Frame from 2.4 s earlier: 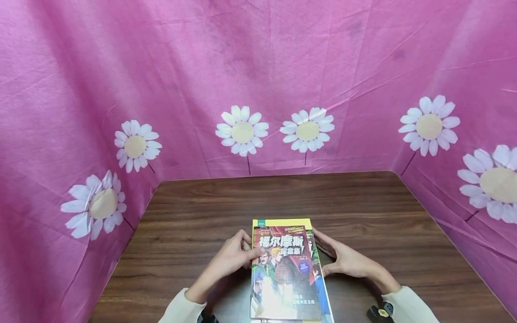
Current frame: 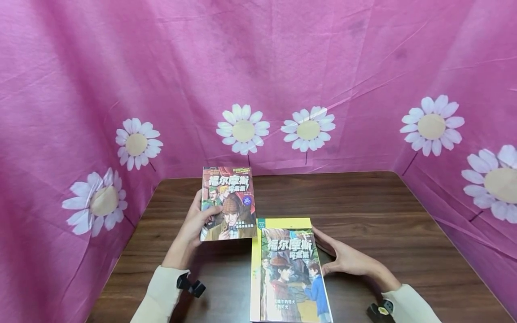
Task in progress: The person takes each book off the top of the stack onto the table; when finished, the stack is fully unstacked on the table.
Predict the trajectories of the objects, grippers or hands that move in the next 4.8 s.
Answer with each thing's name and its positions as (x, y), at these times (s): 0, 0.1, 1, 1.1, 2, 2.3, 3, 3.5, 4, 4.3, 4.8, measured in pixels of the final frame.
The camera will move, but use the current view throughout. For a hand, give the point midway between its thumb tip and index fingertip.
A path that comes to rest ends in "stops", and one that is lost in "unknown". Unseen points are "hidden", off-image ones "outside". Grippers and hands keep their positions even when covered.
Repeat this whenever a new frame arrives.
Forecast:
red Sherlock Holmes book: (229, 202) (225, 198) (205, 183) (204, 182) (193, 186) (191, 192) (188, 199) stops
left hand: (221, 199) (218, 196) (194, 186) (193, 185) (181, 189) (181, 194) (174, 201) (174, 202) (178, 204) (177, 204) (178, 198)

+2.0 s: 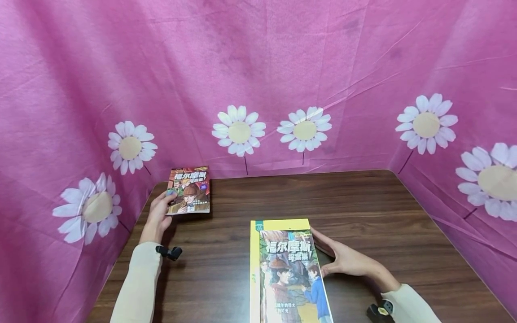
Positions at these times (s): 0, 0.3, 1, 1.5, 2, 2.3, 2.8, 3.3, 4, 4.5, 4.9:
red Sherlock Holmes book: (189, 189) (188, 195) (184, 202) stops
left hand: (177, 192) (177, 197) (170, 205) (170, 206) (174, 207) (174, 207) (174, 202) (192, 197) (226, 213) (251, 234) (257, 243)

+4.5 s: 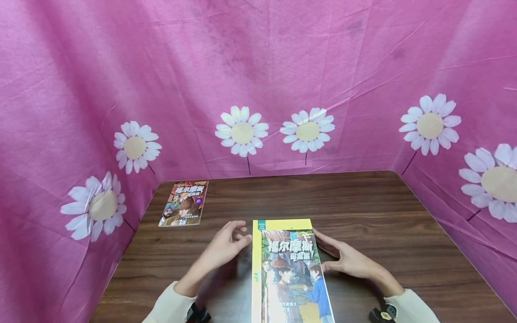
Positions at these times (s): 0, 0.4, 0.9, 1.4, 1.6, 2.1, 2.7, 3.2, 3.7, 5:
green Sherlock Holmes book: (293, 274) (293, 274) (293, 273) (290, 273) (287, 271) (278, 268) (269, 263) (258, 253) (256, 252) (237, 222)
left hand: (253, 233) (260, 242) (265, 249) (265, 249) (264, 249) (259, 246) (252, 243) (250, 239) (249, 238) (231, 214)

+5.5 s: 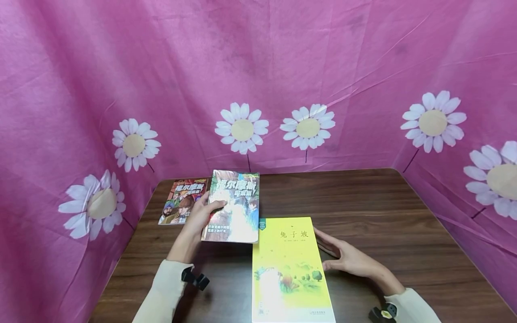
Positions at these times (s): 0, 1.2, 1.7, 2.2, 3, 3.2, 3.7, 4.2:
green Sherlock Holmes book: (232, 205) (224, 193) (225, 198) stops
left hand: (224, 196) (213, 186) (217, 191) (218, 193) (236, 203) stops

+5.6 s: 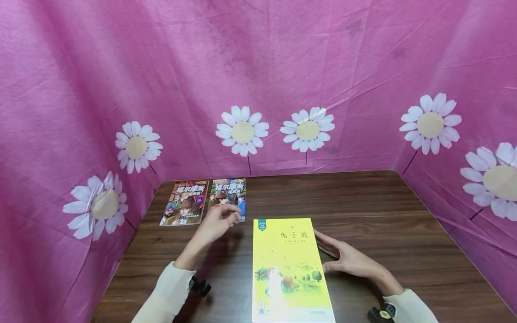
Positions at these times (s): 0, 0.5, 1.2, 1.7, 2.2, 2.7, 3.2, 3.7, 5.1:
yellow book: (288, 266) (288, 266) (288, 266) (283, 266) (284, 265) (271, 259) (272, 257) (271, 252) (266, 211)
left hand: (244, 216) (251, 228) (266, 252) (265, 255) (262, 253) (255, 241) (259, 240) (259, 234) (252, 198)

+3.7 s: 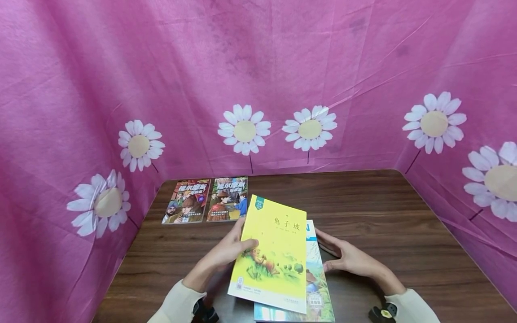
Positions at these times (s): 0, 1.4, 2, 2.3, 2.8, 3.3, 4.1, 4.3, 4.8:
yellow book: (273, 250) (268, 210) (266, 191) (268, 185) (267, 181) (269, 180) (272, 187) (271, 188) (271, 192)
left hand: (261, 233) (254, 197) (257, 186) (258, 178) (259, 172) (264, 171) (269, 178) (269, 182) (259, 191)

